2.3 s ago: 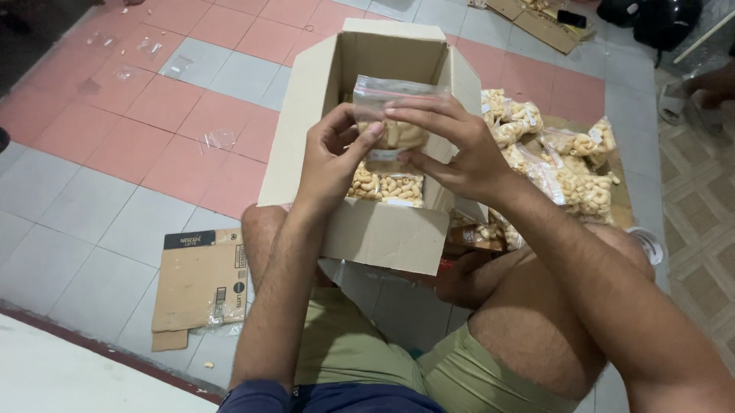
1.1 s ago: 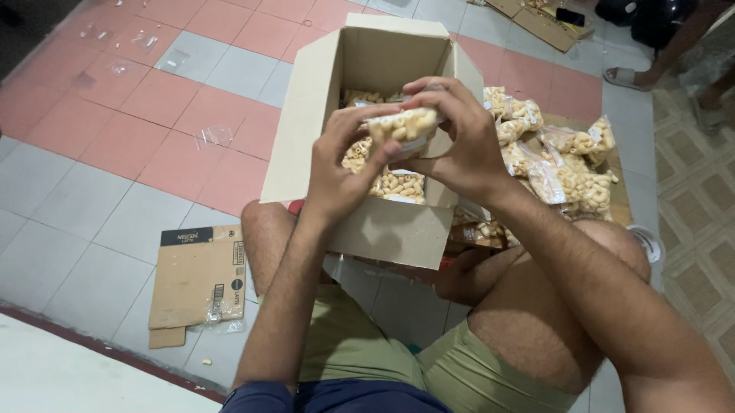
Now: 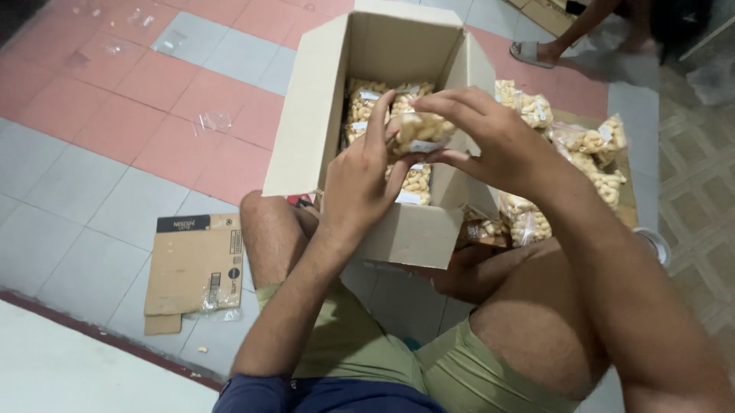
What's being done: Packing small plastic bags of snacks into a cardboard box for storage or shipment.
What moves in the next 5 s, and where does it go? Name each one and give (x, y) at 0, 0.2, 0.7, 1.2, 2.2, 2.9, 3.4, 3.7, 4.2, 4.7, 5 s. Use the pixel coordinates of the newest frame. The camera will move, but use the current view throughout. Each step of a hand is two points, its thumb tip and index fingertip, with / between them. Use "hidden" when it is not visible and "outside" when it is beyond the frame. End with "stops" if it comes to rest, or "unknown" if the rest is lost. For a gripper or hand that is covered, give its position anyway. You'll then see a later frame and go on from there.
open cardboard box: (385, 135) (385, 135) (387, 128) (389, 130) (396, 125) (389, 124) (386, 125) (374, 121) stops
small clear snack bag: (419, 133) (420, 150) (362, 156) (354, 195) (365, 195) (365, 195) hidden hidden hidden hidden hidden
small clear snack bag: hidden hidden hidden hidden hidden hidden hidden (487, 164) (457, 164) (458, 158) (488, 120)
left hand: (401, 158)/(391, 93) (426, 176)/(391, 108) (368, 188)/(370, 199) (364, 191)/(367, 198) (377, 204)/(371, 199) (373, 215)/(371, 201) (475, 214)/(459, 185) (464, 204)/(435, 194) (462, 215)/(441, 196) (463, 214)/(444, 194) (467, 215)/(442, 188)
right hand: (432, 162)/(413, 106) (439, 172)/(417, 125) (374, 166)/(355, 130) (365, 200)/(349, 188) (431, 142)/(411, 138) (490, 155)/(470, 152) (485, 119)/(460, 167) (514, 154)/(477, 146) (462, 179)/(448, 176) (459, 179)/(461, 175) (498, 136)/(502, 129)

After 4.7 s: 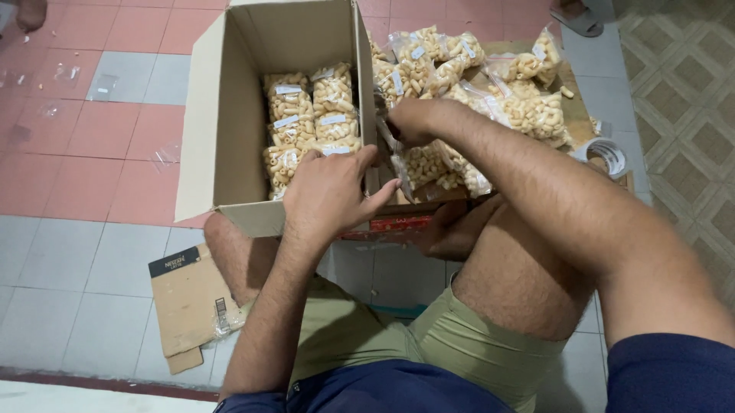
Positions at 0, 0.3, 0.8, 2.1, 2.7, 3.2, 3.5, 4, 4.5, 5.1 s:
small clear snack bag: (394, 124) (396, 80) (369, 56) (308, 104) (324, 106) (330, 100) (343, 105) (349, 94) (341, 103) (290, 116)
left hand: (390, 184)/(370, 168) (397, 183)/(369, 163) (360, 129)/(337, 86) (301, 103)/(306, 96) (320, 122)/(267, 80) (343, 135)/(267, 80) (351, 135)/(318, 80) (353, 125)/(280, 66) (341, 134)/(319, 92) (295, 137)/(249, 68)
right hand: (400, 145)/(404, 139) (413, 93)/(415, 84) (402, 29)/(402, 3) (335, 120)/(301, 89) (352, 149)/(316, 76) (351, 132)/(325, 79) (360, 125)/(331, 77) (365, 117)/(339, 55) (356, 123)/(338, 73) (297, 136)/(285, 100)

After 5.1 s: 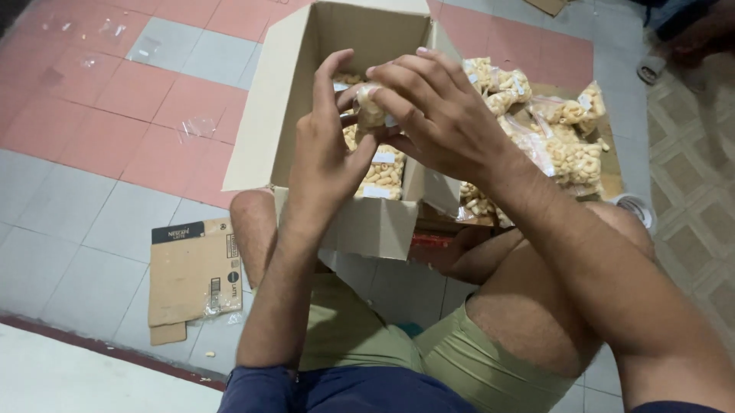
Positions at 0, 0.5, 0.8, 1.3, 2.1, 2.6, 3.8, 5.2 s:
open cardboard box: (350, 128) (335, 122) (338, 112) (334, 113) (352, 116) (371, 112) (359, 127) (359, 127)
small clear snack bag: (373, 109) (375, 54) (324, 78) (332, 82) (340, 85) stops
small clear snack bag: hidden hidden hidden hidden hidden hidden (373, 89) (362, 105)
left hand: (371, 130)/(353, 56) (341, 154)/(331, 162) (346, 163)/(334, 189) (349, 165)/(336, 189) (352, 164)/(339, 196) (349, 162)/(335, 188) (362, 116)/(342, 68) (344, 105)/(318, 81)
right hand: (368, 130)/(374, 93) (386, 83)/(380, 24) (334, 110)/(327, 48) (348, 97)/(343, 62) (512, 69)/(474, 66) (570, 153)/(544, 145) (386, 54)/(399, 56) (374, 132)/(340, 76)

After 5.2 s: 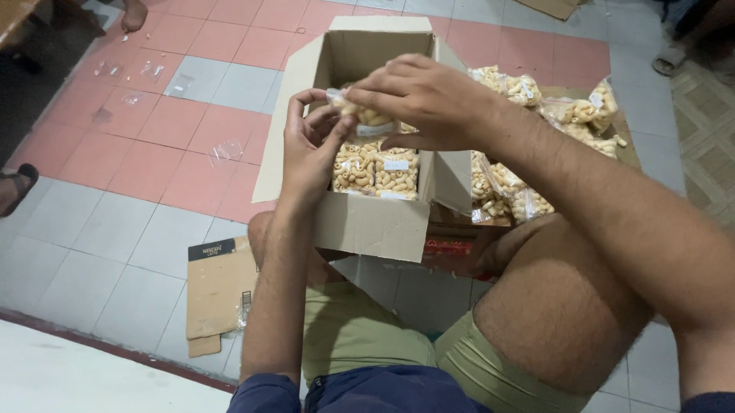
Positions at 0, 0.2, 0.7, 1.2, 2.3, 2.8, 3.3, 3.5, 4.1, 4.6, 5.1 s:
small clear snack bag: (367, 117) (376, 119) (381, 114) (359, 106) (399, 100) (390, 103) (394, 102) (388, 104) stops
small clear snack bag: hidden hidden hidden hidden (504, 136) (504, 136) (504, 136) (503, 141) (502, 76) (434, 53) (426, 53)
left hand: (352, 119)/(328, 100) (353, 119)/(330, 101) (378, 145)/(352, 92) (364, 126)/(337, 94) (398, 103)/(376, 101) (397, 100)/(381, 101) (393, 105)/(401, 97) (397, 80)/(400, 77) (419, 69)/(407, 65) (417, 46)/(415, 34) (417, 45)/(413, 43)
right hand: (381, 141)/(347, 94) (397, 143)/(350, 94) (398, 137)/(373, 83) (379, 131)/(357, 78) (456, 95)/(435, 43) (479, 93)/(468, 43) (518, 124)/(512, 108) (512, 151)/(488, 147) (510, 76)/(523, 68) (450, 51)/(461, 45) (454, 89)/(421, 61)

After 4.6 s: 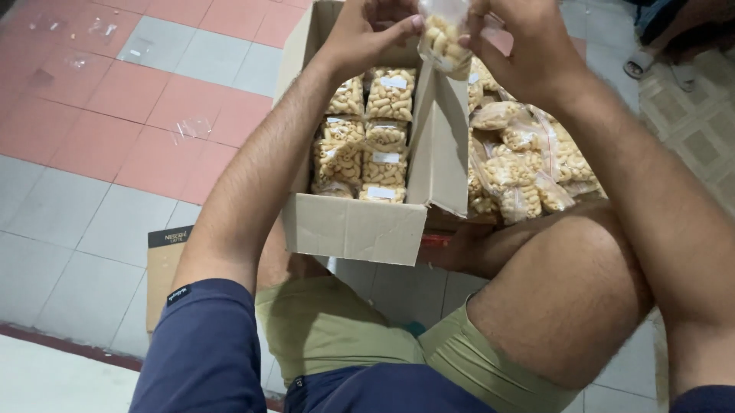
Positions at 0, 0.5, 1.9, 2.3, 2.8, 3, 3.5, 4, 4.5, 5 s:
small clear snack bag: (444, 37) (436, 36) (446, 25) (448, 24) (447, 29) (446, 27) (403, 74) (384, 124) (391, 125) (393, 128)
left hand: (422, 27)/(420, 13) (424, 26)/(418, 23) (427, 53)/(421, 12) (429, 48)/(419, 8) (436, 61)/(437, 2) (437, 59)/(431, 22) (404, 73)/(388, 88) (375, 131)/(355, 138) (385, 131)/(356, 139) (386, 135)/(356, 131)
right hand: (461, 36)/(475, 31) (460, 79)/(427, 45) (434, 65)/(447, 5) (438, 59)/(452, 1) (439, 63)/(448, 8) (434, 63)/(444, 12) (401, 97)/(399, 51) (406, 109)/(409, 81) stops

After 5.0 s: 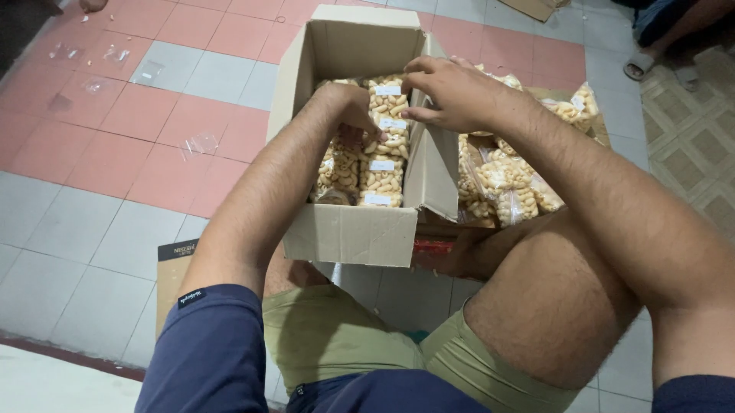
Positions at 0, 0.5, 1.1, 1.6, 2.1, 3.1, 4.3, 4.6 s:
small clear snack bag: (387, 137) (393, 136) (408, 133) (392, 122) (392, 122) (392, 122) hidden hidden
small clear snack bag: hidden (488, 124) (501, 122) (537, 64) (486, 51) (398, 19) (407, 80) (404, 76)
left hand: (382, 143)/(354, 141) (385, 130)/(360, 135) (390, 119)/(371, 126) (394, 117)/(364, 116) (397, 111)/(369, 111) (393, 27)/(398, 4) (408, 71)/(409, 66) (417, 67)/(407, 72)
right hand: (399, 117)/(403, 93) (473, 82)/(465, 75) (516, 125)/(506, 113) (540, 40)/(566, 36) (493, 29)/(522, 19) (441, 4)/outside (429, 100)/(428, 33) (405, 135)/(421, 35)

